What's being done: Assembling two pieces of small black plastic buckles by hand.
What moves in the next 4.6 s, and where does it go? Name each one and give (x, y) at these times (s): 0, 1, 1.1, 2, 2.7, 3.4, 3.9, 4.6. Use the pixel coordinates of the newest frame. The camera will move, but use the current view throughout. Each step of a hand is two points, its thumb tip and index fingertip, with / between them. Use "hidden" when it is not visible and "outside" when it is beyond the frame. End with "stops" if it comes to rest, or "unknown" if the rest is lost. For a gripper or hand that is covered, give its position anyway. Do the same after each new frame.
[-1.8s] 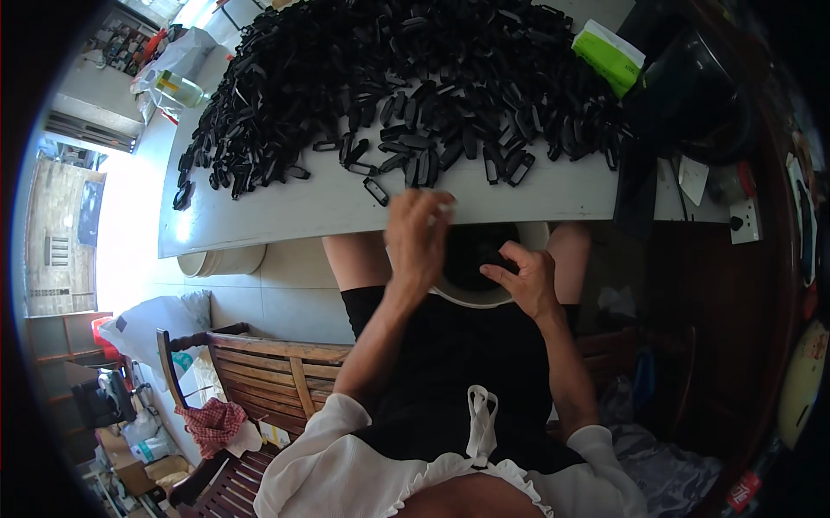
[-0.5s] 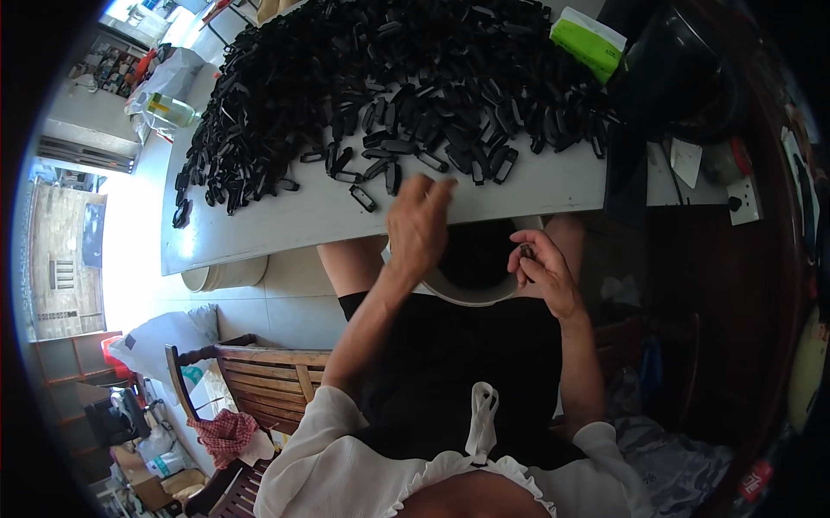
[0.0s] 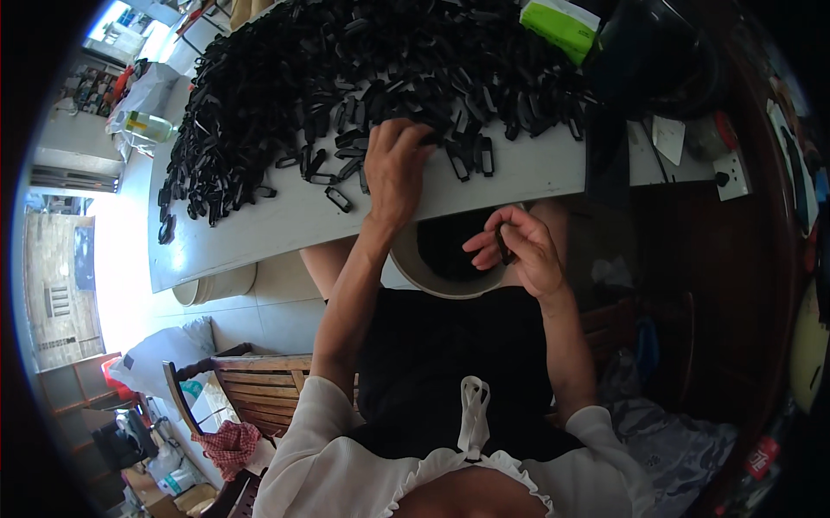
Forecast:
black plastic buckle frame: (503, 242) (475, 219) (468, 218) (473, 250) hidden hidden hidden hidden
black plastic buckle piece: (432, 137) (437, 226) (439, 227) (461, 244) hidden hidden hidden hidden
black plastic buckle piece: (369, 177) (369, 177) (369, 177) (369, 177) (372, 172) (379, 181) (398, 198) (448, 239)
black plastic buckle frame: hidden (405, 158) (405, 158) (405, 158) (404, 157) (408, 170) (403, 186) (444, 240)
left hand: (427, 151)/(427, 129) (413, 191)/(455, 214) (412, 192)/(453, 212) (441, 212)/(471, 227) (370, 181)/(362, 174) (359, 161)/(391, 170) (386, 174)/(408, 197) (432, 228)/(458, 220)
right hand: (505, 219)/(488, 223) (469, 219)/(477, 209) (463, 220)/(475, 216) (477, 256)/(457, 229) (420, 164)/(435, 158) (417, 171)/(411, 169) (425, 188)/(432, 189) (453, 252)/(451, 250)

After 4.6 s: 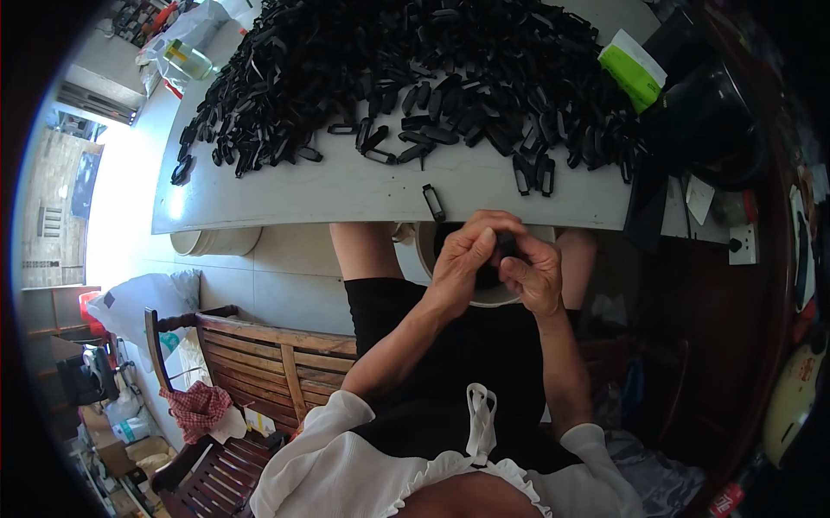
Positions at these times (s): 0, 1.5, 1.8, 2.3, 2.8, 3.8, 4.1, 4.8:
black plastic buckle frame: (433, 202) (545, 209) (550, 235) (532, 228) (521, 199) (515, 226) hidden hidden
black plastic buckle piece: hidden (499, 207) (478, 164) (462, 162) (481, 196) (504, 225) hidden hidden
left hand: (492, 231)/(513, 230) (491, 218)/(488, 195) (480, 169)/(480, 155) (462, 170)/(455, 159) (470, 176)/(495, 190) (493, 208)/(509, 210) (458, 143)/(447, 125) (458, 131)/(449, 119)
right hand: (502, 259)/(495, 257) (521, 211)/(534, 208) (529, 240)/(541, 237) (516, 235)/(518, 241) (513, 199)/(518, 204) (506, 244)/(497, 208) (498, 253)/(515, 255) (507, 239)/(516, 231)

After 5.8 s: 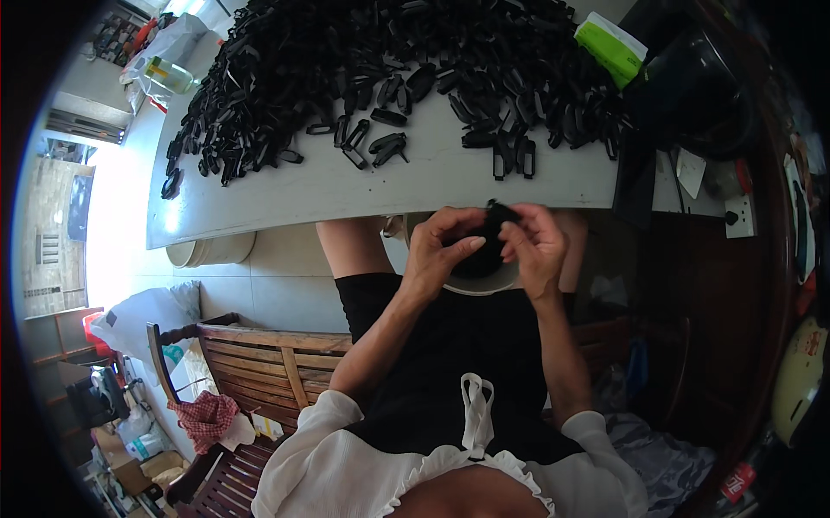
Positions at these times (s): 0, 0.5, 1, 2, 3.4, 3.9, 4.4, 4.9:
black plastic buckle piece: (469, 233) (377, 219) (392, 217) (457, 222) (479, 254) (498, 254) stops
black plastic buckle piece: (389, 152) (389, 152) (442, 177) (499, 234) (484, 261) (515, 271) (507, 261) (509, 258)
black plastic buckle piece: (388, 117) (388, 117) (388, 117) (388, 117) (388, 117) (388, 117) (388, 117) (412, 126)
left hand: (482, 241)/(482, 213) (370, 212)/(383, 210) (401, 218)/(405, 214) (474, 221)/(471, 217) (472, 234)/(494, 231) (483, 254)/(498, 244) (446, 192)/(449, 174) (411, 134)/(406, 120)
right hand: (502, 222)/(508, 210) (413, 169)/(409, 151) (449, 181)/(450, 167) (493, 236)/(491, 221) (495, 261)/(476, 225) (513, 260)/(481, 233) (488, 268)/(483, 262) (492, 258)/(488, 264)

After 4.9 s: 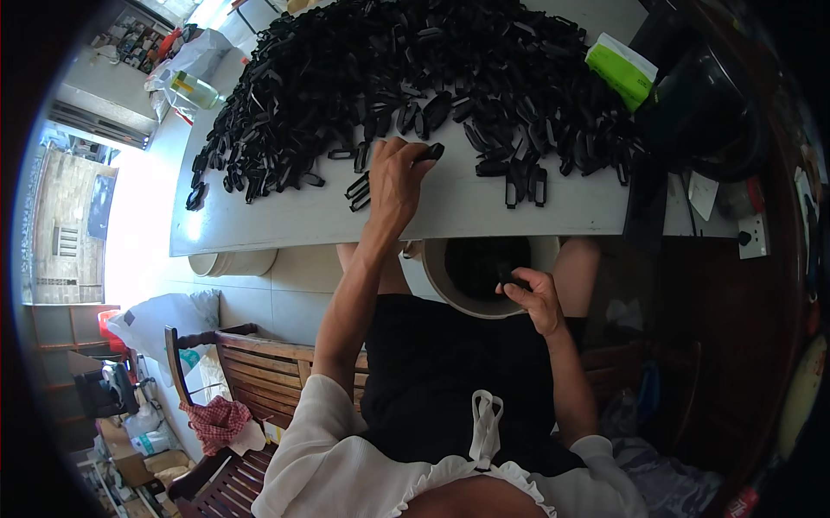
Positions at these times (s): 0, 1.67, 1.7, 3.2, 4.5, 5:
black plastic buckle piece: (429, 153) (476, 245) (476, 247) (492, 261) hidden hidden
black plastic buckle frame: hidden (510, 221) (508, 222) (500, 259) hidden hidden
left hand: (428, 161)/(423, 147) (467, 214)/(488, 228) (468, 217)/(490, 231) (482, 238)/(502, 243) (469, 244)/(490, 228) (468, 260)/(474, 230)
right hand: (504, 283)/(501, 288) (506, 223)/(511, 209) (502, 224)/(508, 212) (502, 270)/(487, 247) (497, 233)/(494, 225) (512, 242)/(516, 232)

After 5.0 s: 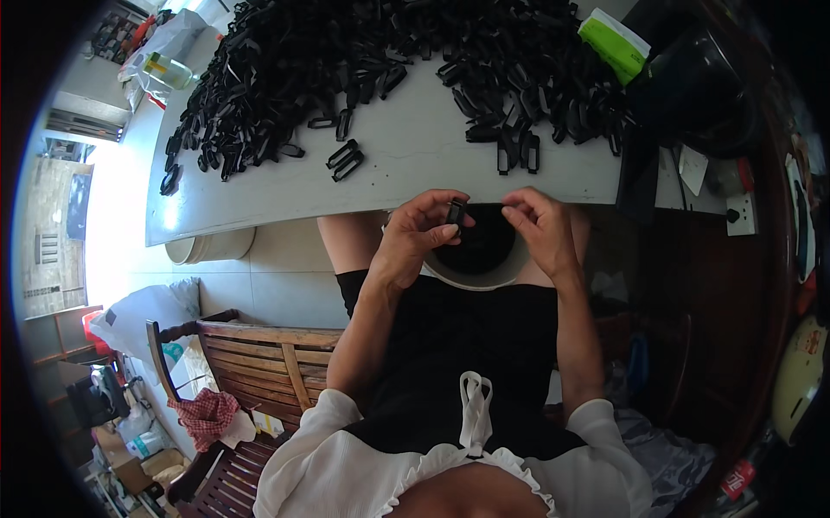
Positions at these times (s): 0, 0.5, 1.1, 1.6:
black plastic buckle piece: (455, 216) (456, 216) (448, 194) (453, 199)
black plastic buckle frame: (482, 135) (473, 145) (475, 167) (465, 190)
left hand: (460, 228)/(466, 197) (463, 223)/(468, 201) (434, 172)/(463, 186) (441, 181)/(458, 196)
right hand: (505, 210)/(508, 201) (492, 155)/(483, 149) (477, 176)/(487, 170) (476, 199)/(485, 201)

